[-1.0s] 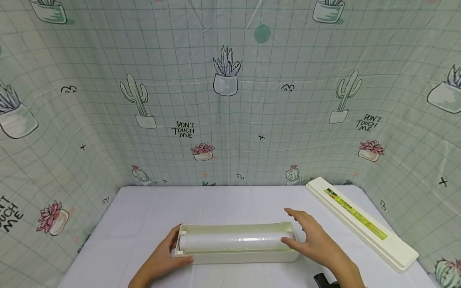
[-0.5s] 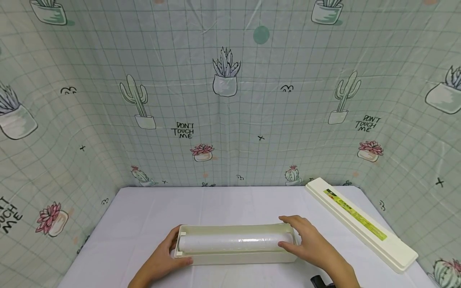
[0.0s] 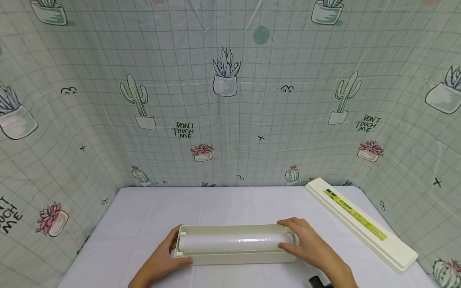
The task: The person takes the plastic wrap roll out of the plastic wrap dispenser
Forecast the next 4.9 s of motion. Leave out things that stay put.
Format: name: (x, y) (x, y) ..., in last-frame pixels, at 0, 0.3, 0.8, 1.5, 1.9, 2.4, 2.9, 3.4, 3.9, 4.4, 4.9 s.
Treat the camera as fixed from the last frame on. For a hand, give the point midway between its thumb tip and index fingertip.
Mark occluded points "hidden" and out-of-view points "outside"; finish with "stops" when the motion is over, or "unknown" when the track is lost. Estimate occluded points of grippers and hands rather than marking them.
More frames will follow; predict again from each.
right hand: (278, 232) (276, 234) (273, 236) (272, 239) (273, 236) (271, 238) (267, 243) stops

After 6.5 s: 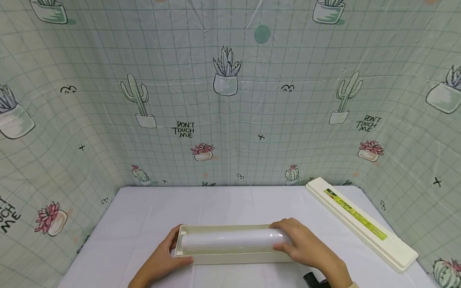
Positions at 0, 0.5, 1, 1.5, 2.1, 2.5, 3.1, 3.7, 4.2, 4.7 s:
white plastic wrap roll: (238, 239) (243, 231) (246, 227) (249, 221) (254, 217) (259, 213) (265, 210) (270, 207) (273, 206) (276, 206)
right hand: (271, 236) (278, 229) (280, 226) (283, 223) (288, 220) (293, 218) (298, 215) (301, 213) (303, 212) (306, 213)

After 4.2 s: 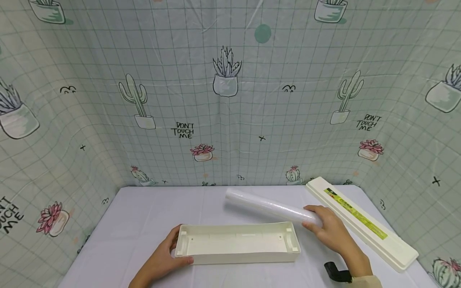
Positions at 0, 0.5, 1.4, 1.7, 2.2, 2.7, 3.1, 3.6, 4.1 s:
white plastic wrap roll: (273, 207) (276, 206) (282, 205) (285, 205) (288, 204) (290, 204) (291, 205) (293, 204) (294, 205)
right hand: (304, 213) (306, 214) (312, 214) (314, 214) (316, 214) (317, 214) (318, 214) (320, 215) (322, 215)

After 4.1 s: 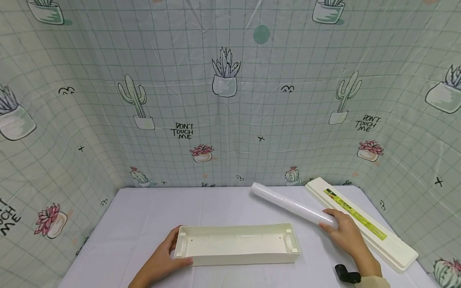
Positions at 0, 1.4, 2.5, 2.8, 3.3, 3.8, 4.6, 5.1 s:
white plastic wrap roll: (294, 206) (299, 206) (301, 207) stops
right hand: (321, 216) (326, 217) stops

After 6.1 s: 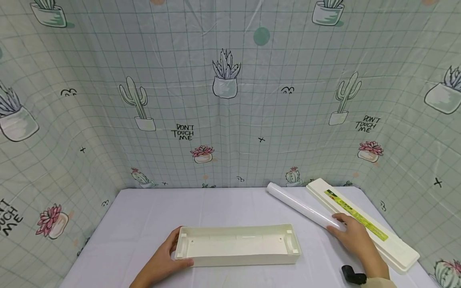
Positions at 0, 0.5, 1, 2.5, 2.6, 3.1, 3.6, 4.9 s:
white plastic wrap roll: (305, 208) (308, 208) (308, 207) (308, 207) (308, 208) (310, 208) (312, 209) (318, 211)
right hand: (329, 220) (332, 220) (332, 221) (330, 221) (331, 220) (332, 222) (336, 223) (340, 228)

